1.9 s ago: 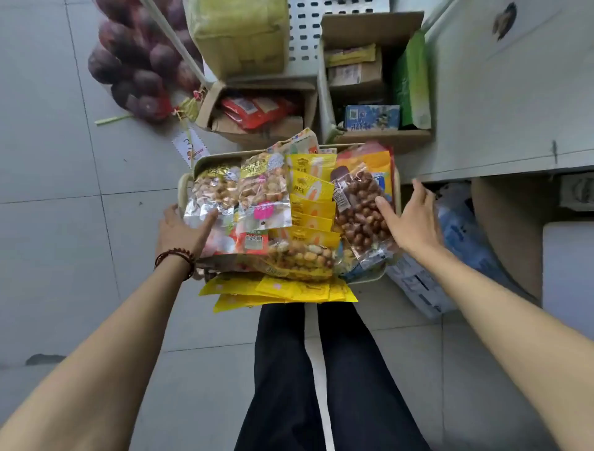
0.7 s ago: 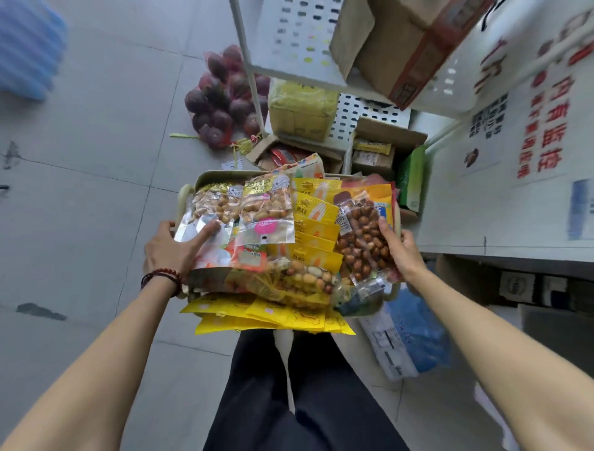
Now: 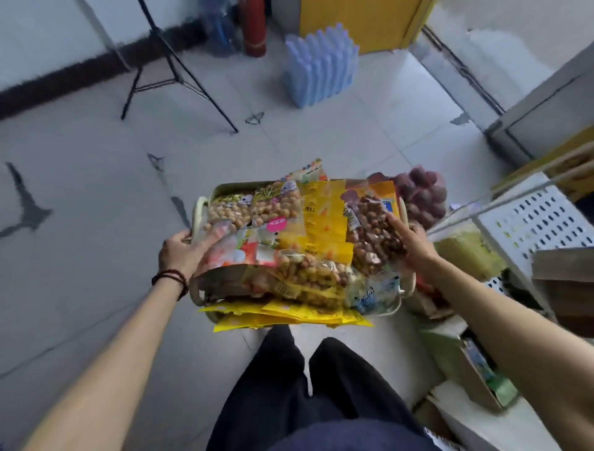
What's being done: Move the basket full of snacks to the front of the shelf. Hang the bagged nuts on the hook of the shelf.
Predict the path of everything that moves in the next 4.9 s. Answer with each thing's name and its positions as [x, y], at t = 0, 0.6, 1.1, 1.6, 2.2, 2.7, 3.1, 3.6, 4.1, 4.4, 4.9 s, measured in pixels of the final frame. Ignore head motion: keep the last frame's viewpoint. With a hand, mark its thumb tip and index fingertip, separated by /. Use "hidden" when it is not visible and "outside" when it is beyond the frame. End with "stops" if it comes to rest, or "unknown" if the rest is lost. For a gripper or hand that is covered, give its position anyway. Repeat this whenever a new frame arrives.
cream plastic snack basket: [302, 249] [61, 115] outside outside outside outside outside outside stops
bag of dark brown nuts: [373, 232] [102, 52] outside outside outside outside outside outside outside outside outside
bag of mixed nuts with pink label: [311, 274] [76, 131] outside outside outside outside outside outside outside outside outside
bag of tan nuts with white label: [228, 214] outside outside outside outside outside outside stops
bag of mixed nuts with pink label: [277, 206] outside outside outside outside outside outside stops
yellow gummy candy bag: [323, 251] [80, 104] outside outside outside outside outside outside stops
yellow gummy candy bag: [325, 235] [59, 84] outside outside outside outside outside outside stops
left hand: [224, 224]/[211, 239] outside outside outside outside outside outside outside outside outside outside
right hand: [386, 212]/[386, 229] [110, 32]/[146, 65] outside/[3, 23] outside outside outside outside outside outside outside outside

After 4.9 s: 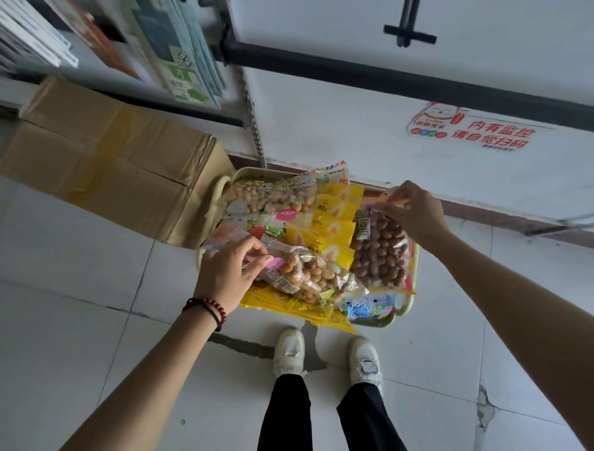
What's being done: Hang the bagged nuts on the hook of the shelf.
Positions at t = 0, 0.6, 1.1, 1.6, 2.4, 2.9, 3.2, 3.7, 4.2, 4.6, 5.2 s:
bag of dark brown nuts: [381, 246] [424, 272] hidden hidden hidden hidden hidden hidden hidden hidden hidden
bag of mixed nuts with pink label: [311, 276] [336, 292] hidden hidden hidden hidden hidden hidden hidden hidden hidden
left hand: [271, 256]/[263, 256] [358, 273]/[347, 260] unknown
right hand: [374, 201]/[387, 200] [472, 262]/[463, 245] unknown

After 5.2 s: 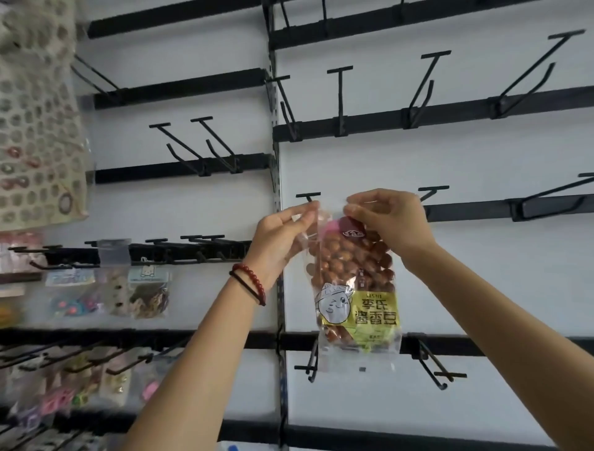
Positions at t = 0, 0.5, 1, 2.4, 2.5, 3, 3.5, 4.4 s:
bag of dark brown nuts: [355, 288] [357, 289] [351, 292] [327, 290] [326, 290] [331, 286] [329, 281] hidden
bag of mixed nuts with pink label: [316, 270] [299, 281] [293, 288] [287, 304] hidden hidden hidden hidden
left hand: [315, 217]/[320, 207] [307, 210]/[299, 202] [307, 212]/[279, 210] [313, 228]/[305, 221] [312, 229]/[304, 221] [314, 231]/[302, 223] [304, 325]/[289, 303] outside
right hand: [346, 205]/[349, 200] [344, 223]/[345, 213] [336, 223]/[352, 212] [330, 231]/[345, 219] [329, 231]/[344, 219] [330, 244]/[348, 234] [339, 314]/[357, 278] outside

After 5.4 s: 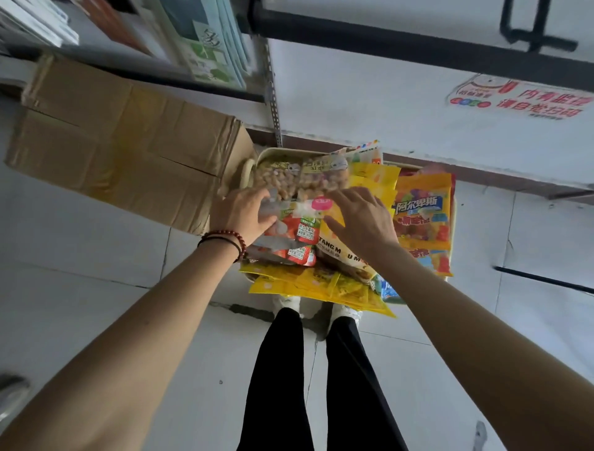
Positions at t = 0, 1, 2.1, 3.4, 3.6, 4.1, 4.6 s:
bag of mixed nuts with pink label: [323, 179] [358, 195] hidden hidden hidden hidden hidden
left hand: [276, 221]/[269, 204] [259, 163]/[274, 136] unknown
right hand: [323, 215]/[328, 192] [379, 191]/[375, 173] unknown

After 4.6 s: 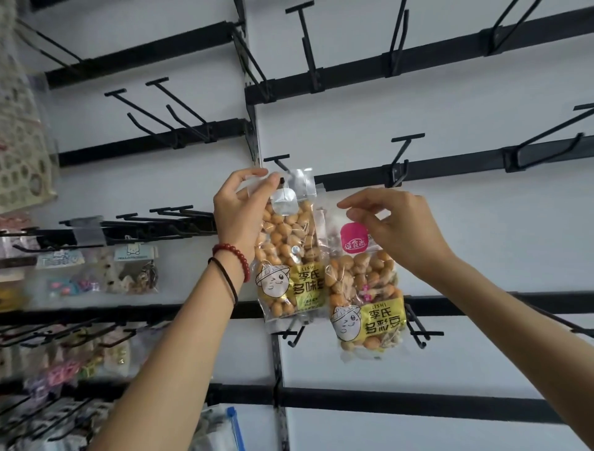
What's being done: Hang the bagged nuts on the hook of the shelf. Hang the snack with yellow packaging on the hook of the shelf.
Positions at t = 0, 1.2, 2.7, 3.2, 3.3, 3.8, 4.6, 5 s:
bag of tan nuts with white label: [290, 251] [322, 269] hidden hidden hidden hidden hidden hidden
bag of mixed nuts with pink label: [364, 284] [283, 251] [290, 254] stops
left hand: [280, 174]/[271, 172] [258, 180]/[259, 194] [257, 309]/[255, 300] outside outside outside outside outside
right hand: [354, 210]/[340, 204] [277, 170]/[306, 153] [317, 347]/[330, 309] outside outside outside outside outside

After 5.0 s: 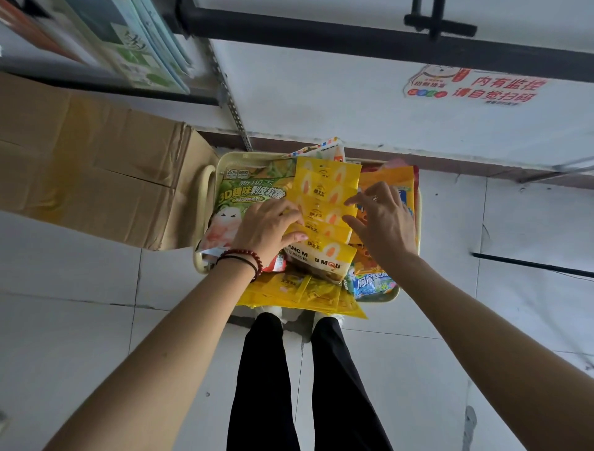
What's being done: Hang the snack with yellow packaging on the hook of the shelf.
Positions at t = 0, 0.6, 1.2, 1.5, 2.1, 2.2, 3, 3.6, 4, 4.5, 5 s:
yellow gummy candy bag: [320, 258] [321, 262] [316, 267] [318, 230] hidden hidden hidden hidden hidden hidden hidden
yellow gummy candy bag: [325, 231] [321, 236] [332, 225] [419, 200] hidden hidden hidden hidden hidden hidden hidden
left hand: [305, 237]/[297, 226] [299, 248]/[288, 242] [299, 258]/[309, 243] [295, 224]/[299, 214] unknown
right hand: [344, 217]/[349, 203] [330, 229]/[327, 225] [363, 228]/[365, 223] [452, 187]/[436, 171] unknown

